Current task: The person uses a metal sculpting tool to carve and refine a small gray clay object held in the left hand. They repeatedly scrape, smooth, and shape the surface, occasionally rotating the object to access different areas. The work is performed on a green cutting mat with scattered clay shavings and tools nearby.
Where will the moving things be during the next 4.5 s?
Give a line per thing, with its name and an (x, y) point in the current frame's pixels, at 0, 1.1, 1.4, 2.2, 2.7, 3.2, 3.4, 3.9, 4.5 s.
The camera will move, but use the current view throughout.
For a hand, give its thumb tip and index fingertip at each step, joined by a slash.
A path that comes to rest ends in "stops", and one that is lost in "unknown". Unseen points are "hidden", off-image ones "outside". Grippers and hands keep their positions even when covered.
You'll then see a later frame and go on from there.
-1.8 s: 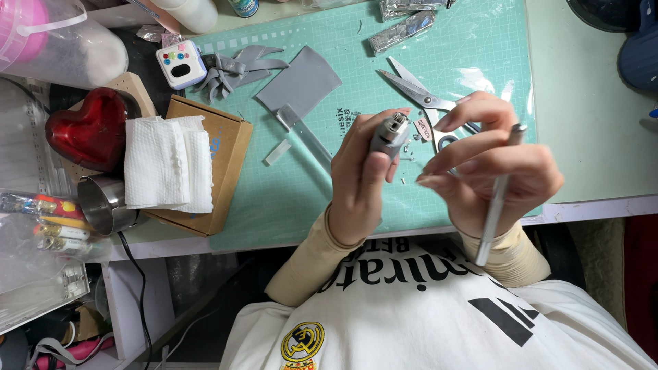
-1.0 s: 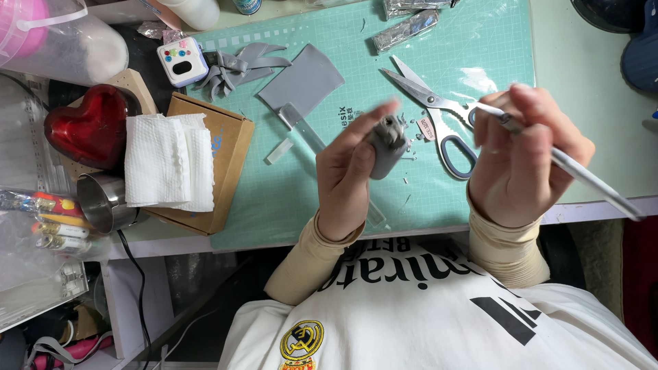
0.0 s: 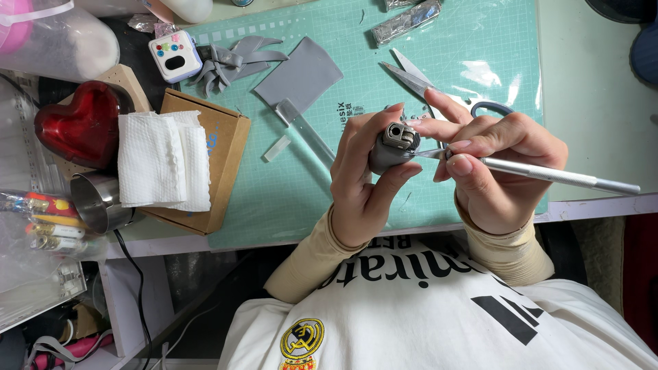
gray clay-covered lighter: (393, 148) (402, 156) (405, 158) (406, 169) (409, 174) (410, 181) (413, 183) (419, 179) (414, 166)
silver craft knife: (527, 171) (548, 168) (554, 169) (560, 182) (561, 185) (564, 189) (572, 187) (568, 191) (565, 200)
left hand: (420, 166)/(391, 120) (419, 174)/(406, 114) (418, 178)/(409, 119) (432, 197)/(415, 127) (427, 206)/(421, 135) (424, 212)/(428, 147) (424, 215)/(435, 141) (423, 210)/(425, 130) (434, 198)/(416, 115)
right hand: (462, 149)/(465, 152) (483, 153)/(482, 155) (487, 154)/(487, 157) (488, 168)/(490, 173) (489, 173)/(492, 176) (492, 179)/(493, 181) (499, 177)/(501, 176) (493, 182)/(491, 184) (487, 178)/(484, 179)

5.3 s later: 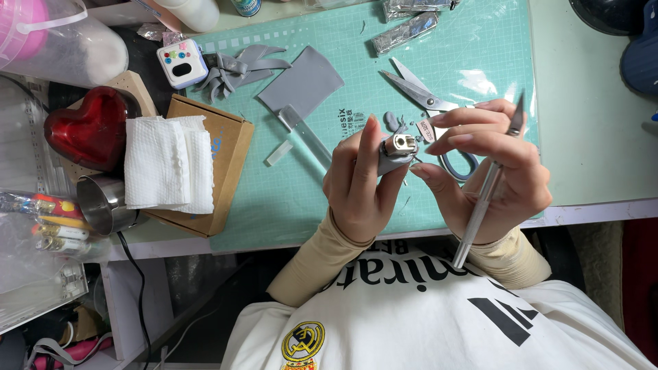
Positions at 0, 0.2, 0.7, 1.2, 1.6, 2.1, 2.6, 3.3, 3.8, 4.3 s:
gray clay-covered lighter: (395, 153) (396, 153) (323, 133) (323, 140) (384, 165) (386, 167) (391, 166) (395, 162) (397, 164) (372, 151)
silver craft knife: (490, 182) (486, 183) (490, 161) (472, 171) (513, 184) (517, 182) (515, 186) (485, 190) (505, 181) (517, 179)
left hand: (406, 152)/(371, 120) (406, 150)/(373, 120) (346, 143)/(305, 98) (343, 149)/(308, 105) (412, 177)/(376, 119) (417, 183)/(377, 122) (421, 179)/(380, 120) (409, 162)/(374, 127) (406, 160)/(380, 133) (397, 151)/(348, 111)
right hand: (410, 162)/(462, 137) (412, 157)/(456, 135) (427, 129)/(452, 113) (438, 120)/(445, 86) (464, 175)/(470, 162) (448, 167)/(466, 162) (443, 175)/(461, 169) (414, 157)/(442, 159) (429, 160)/(460, 158) (440, 158)/(471, 153)

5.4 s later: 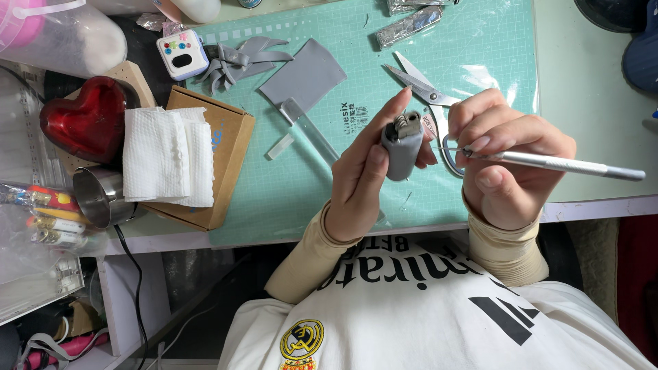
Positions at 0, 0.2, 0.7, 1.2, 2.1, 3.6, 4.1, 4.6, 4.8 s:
silver craft knife: (543, 161) (528, 169) (523, 173) (525, 175) (535, 167) (534, 166) (538, 177) (540, 181) (538, 174)
left hand: (380, 151)/(399, 99) (404, 157)/(404, 104) (412, 156)/(398, 118) (415, 157)/(400, 114) (409, 160)/(403, 123) (420, 155)/(409, 107) (425, 155)/(406, 99) (419, 157)/(393, 106) (416, 157)/(387, 113)
right hand: (488, 169)/(483, 149) (471, 162)/(478, 148) (461, 155)/(468, 154) (461, 153)/(471, 156) (469, 143)/(481, 149) (465, 145)/(477, 151) (467, 149)/(481, 159) (486, 157)/(493, 152) (476, 147)/(482, 151)

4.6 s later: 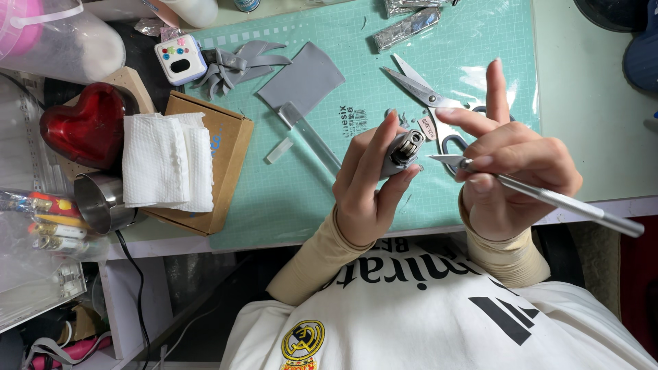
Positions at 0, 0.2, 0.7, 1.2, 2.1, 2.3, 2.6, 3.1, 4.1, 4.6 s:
gray clay-covered lighter: (400, 154) (397, 155) (398, 155) (399, 147) (386, 144) (376, 146) (378, 155) (409, 171) (419, 190) (419, 203)
silver craft knife: (537, 192) (535, 185) (528, 200) (495, 185) (508, 183) (506, 177) (514, 160) (516, 170) (522, 149) (519, 160)
left hand: (417, 164)/(390, 116) (414, 164)/(385, 123) (414, 166)/(386, 123) (413, 152)/(396, 121) (406, 153)/(372, 113) (378, 156)/(360, 104) (365, 152)/(370, 108) (417, 187)/(415, 136) (412, 199)/(430, 144) (403, 239)/(450, 143)
right hand: (482, 168)/(490, 162) (473, 158)/(479, 161) (465, 183)/(474, 173) (410, 159)/(448, 143) (440, 161)/(475, 143) (428, 156)/(480, 148) (493, 134)/(498, 120) (434, 170)/(468, 133) (443, 183)/(470, 133) (438, 204)/(476, 139)

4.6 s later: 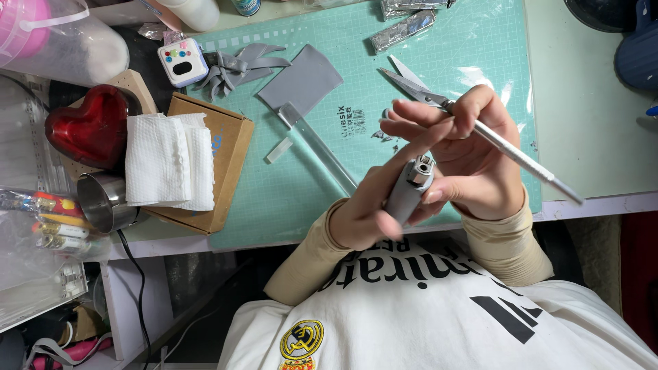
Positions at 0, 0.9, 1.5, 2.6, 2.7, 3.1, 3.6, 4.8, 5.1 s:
gray clay-covered lighter: (409, 189) (408, 213) (371, 163) (362, 143) (354, 134) (347, 125) (334, 136) stops
silver craft knife: (504, 146) (507, 167) (557, 242) (584, 169) (565, 153) (514, 157) (517, 162) stops
left hand: (393, 222)/(439, 133) (395, 230)/(445, 190) (340, 155)/(420, 107) (386, 166)/(375, 134) (376, 158)/(364, 124) (371, 149)/(363, 115) (393, 164)/(393, 147) (388, 172)/(388, 158) (388, 173)/(392, 157)
right hand: (428, 191)/(463, 128) (439, 216)/(470, 151) (473, 166)/(516, 177) (564, 118)/(574, 108) (551, 125)/(556, 115) (526, 133)/(527, 106) (411, 171)/(419, 161) (414, 225)/(413, 220) (430, 189)/(432, 186)

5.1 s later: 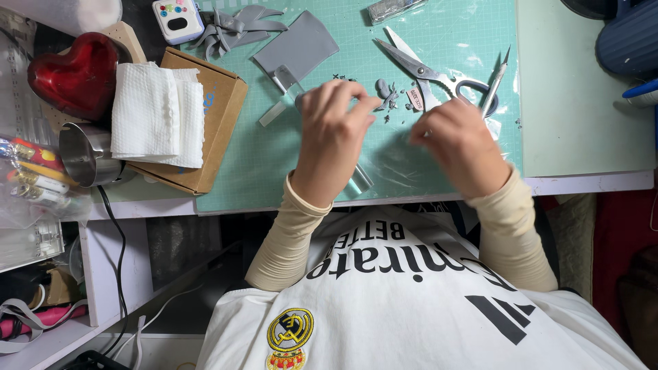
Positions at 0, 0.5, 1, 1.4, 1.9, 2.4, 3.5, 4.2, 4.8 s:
left hand: (374, 122)/(378, 102) (381, 113)/(386, 99) (388, 116)/(389, 99) (384, 117)/(386, 112) (381, 117)/(387, 110) (379, 101)/(379, 89) (460, 22)/outside (428, 0)/outside (394, 1)/outside
right hand: (414, 142)/(416, 138) (400, 107)/(401, 100) (419, 94)/(423, 95) (403, 105)/(406, 100) (417, 91)/(419, 88) (433, 22)/(434, 19) (470, 14)/(461, 4) (463, 22)/outside (411, 71)/(407, 65)

